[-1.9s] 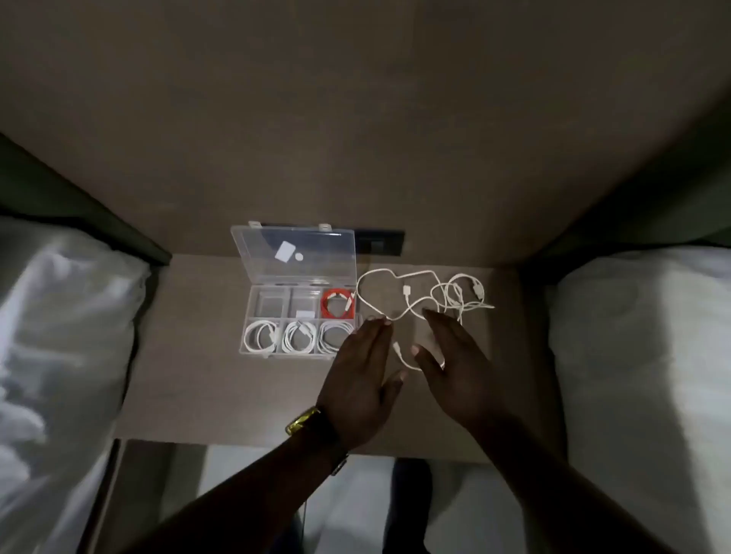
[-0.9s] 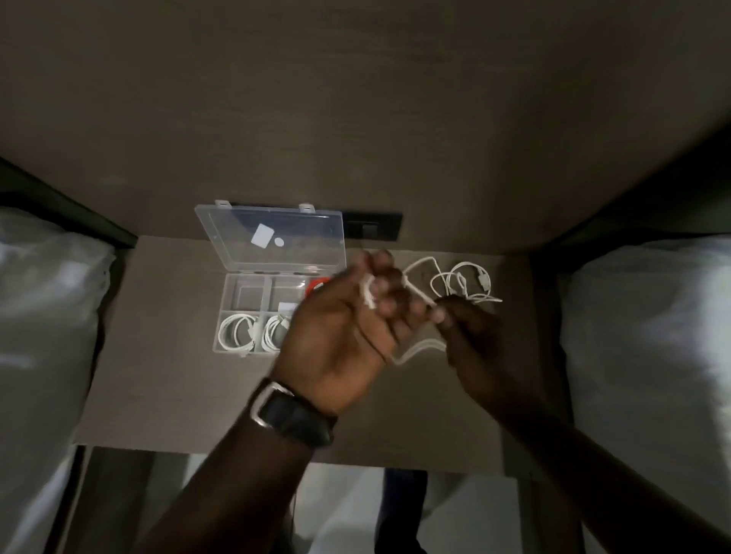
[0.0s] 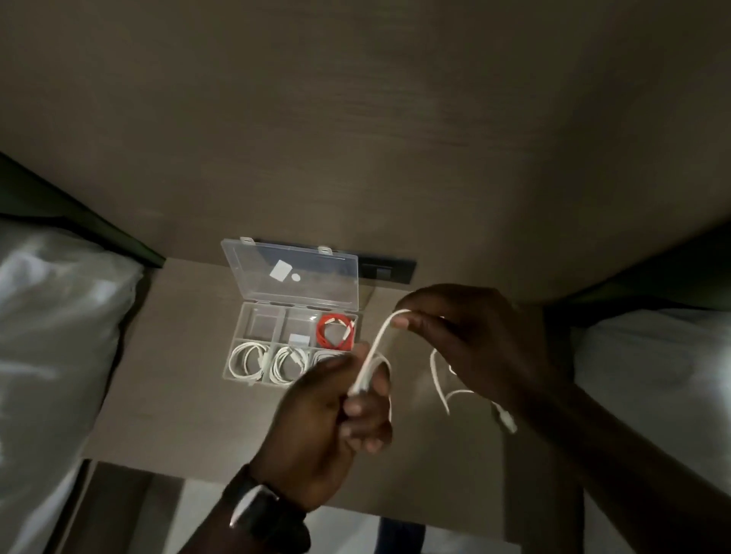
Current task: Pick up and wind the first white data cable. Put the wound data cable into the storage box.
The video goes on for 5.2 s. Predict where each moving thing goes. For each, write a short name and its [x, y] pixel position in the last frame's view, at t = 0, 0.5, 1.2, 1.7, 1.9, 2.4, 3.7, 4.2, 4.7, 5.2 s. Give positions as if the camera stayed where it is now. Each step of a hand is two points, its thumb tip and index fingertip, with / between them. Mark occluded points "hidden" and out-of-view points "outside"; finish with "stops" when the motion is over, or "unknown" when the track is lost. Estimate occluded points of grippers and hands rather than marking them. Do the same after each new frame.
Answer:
white data cable: [379, 345] [373, 355] [355, 398] [305, 422] [306, 452] [244, 465] [233, 351] [259, 321] [261, 315] [267, 306]
left hand: [375, 356]/[393, 393] [357, 357]/[367, 389] [353, 398]/[361, 445] [317, 407]/[323, 436] [322, 430]/[304, 482] [234, 447]/[219, 470] [211, 334]/[233, 345] [240, 311]/[245, 306] [250, 311]/[251, 313] [246, 300]/[253, 302]
right hand: [400, 308]/[394, 311] [375, 351]/[375, 349] [389, 346]/[383, 345] [281, 473]/[288, 460] [303, 445]/[319, 428] [265, 427]/[256, 436] [241, 335]/[249, 337] [266, 303]/[276, 311] [272, 301]/[276, 307] [281, 311]/[274, 303]

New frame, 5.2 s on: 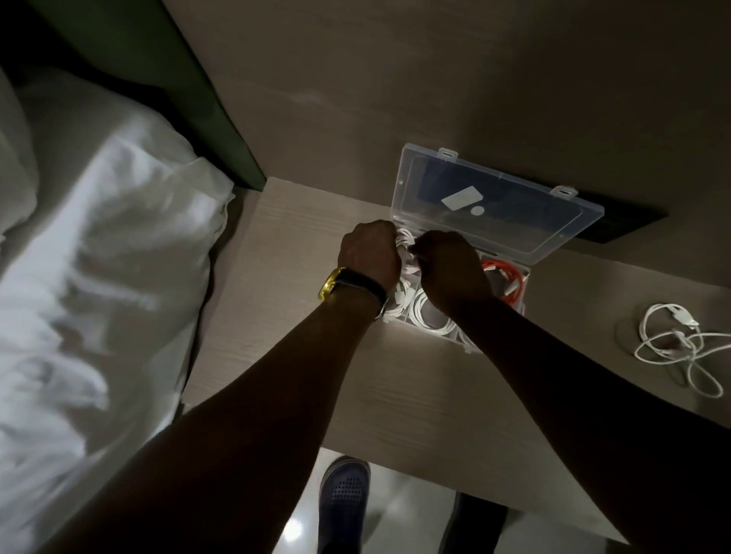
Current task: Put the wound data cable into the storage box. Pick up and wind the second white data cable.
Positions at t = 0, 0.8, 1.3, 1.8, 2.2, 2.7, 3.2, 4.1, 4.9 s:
white data cable: [405, 251] [405, 280] stops
white data cable: [681, 345] [681, 345] [681, 345] [681, 345] [659, 345] outside outside outside outside
left hand: [385, 240]/[390, 244] [387, 283]/[390, 276] [389, 297]/[396, 277] [456, 322]/[471, 306] [611, 401]/[632, 397] outside [633, 292]/[665, 295] outside outside
right hand: [425, 260]/[413, 248] [398, 289]/[409, 270] [407, 289]/[414, 270] [559, 326]/[552, 317] [690, 362]/[686, 340] outside outside outside outside

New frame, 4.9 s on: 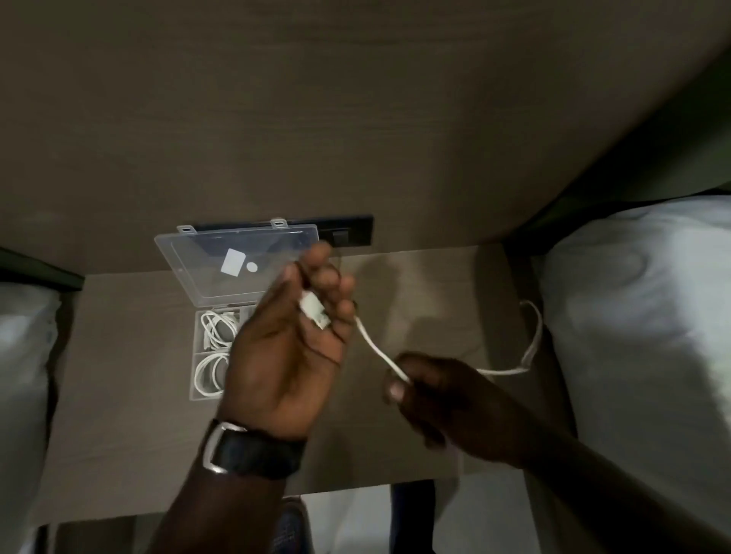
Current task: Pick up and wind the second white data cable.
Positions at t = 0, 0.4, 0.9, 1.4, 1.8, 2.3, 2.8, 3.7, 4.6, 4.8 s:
white data cable: [394, 366] [403, 327] [321, 382] [352, 350] [367, 380] [274, 324] [369, 400] [364, 406] [343, 400] [321, 382]
left hand: [304, 271]/[330, 257] [381, 328]/[410, 380] [305, 313]/[323, 317] [323, 316]/[333, 310] [371, 358]/[377, 388] [273, 299]/[302, 308] [362, 347]/[373, 382] [344, 344]/[345, 408] [332, 362]/[346, 384] [304, 369]/[321, 357]
right hand: [387, 384]/[399, 410] [403, 316]/[410, 320] [361, 439]/[350, 427] [359, 355]/[348, 355] [376, 386]/[374, 390] [353, 475]/[337, 471] [363, 346]/[335, 362] [368, 399]/[361, 405] [365, 395]/[358, 395] [344, 367]/[333, 372]

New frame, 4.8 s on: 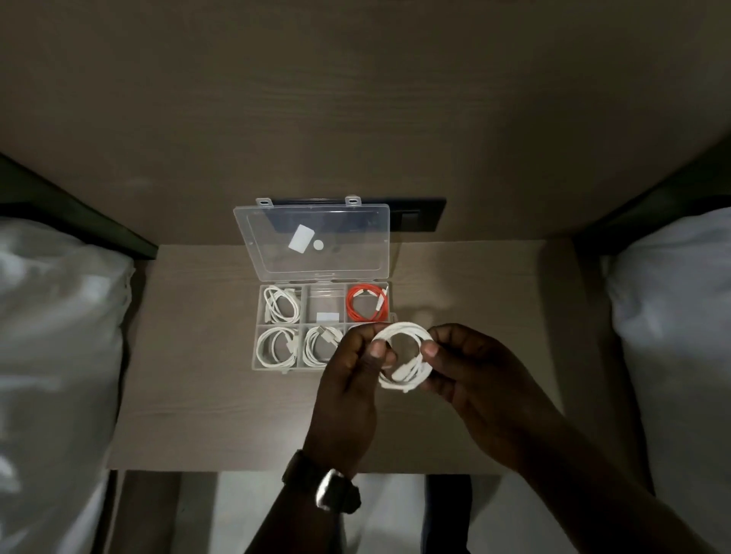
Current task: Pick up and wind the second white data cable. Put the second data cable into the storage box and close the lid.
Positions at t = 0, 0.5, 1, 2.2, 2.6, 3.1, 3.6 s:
white data cable: [402, 356] [323, 285] [323, 303] [316, 310] stops
clear plastic storage box lid: [315, 242] [315, 242] [315, 242] [314, 244] [300, 298] [320, 331] [320, 326]
left hand: [383, 342]/[400, 332] [307, 281]/[311, 275] [308, 297]/[309, 295] [252, 279]/[253, 258] [223, 295]/[239, 280] [275, 380]/[275, 345] [290, 378]/[274, 331]
right hand: [422, 344]/[413, 348] [330, 282]/[334, 283] [338, 293]/[334, 289] [367, 249]/[374, 243] [364, 303]/[372, 290] [359, 379]/[366, 354] [357, 383]/[368, 345]

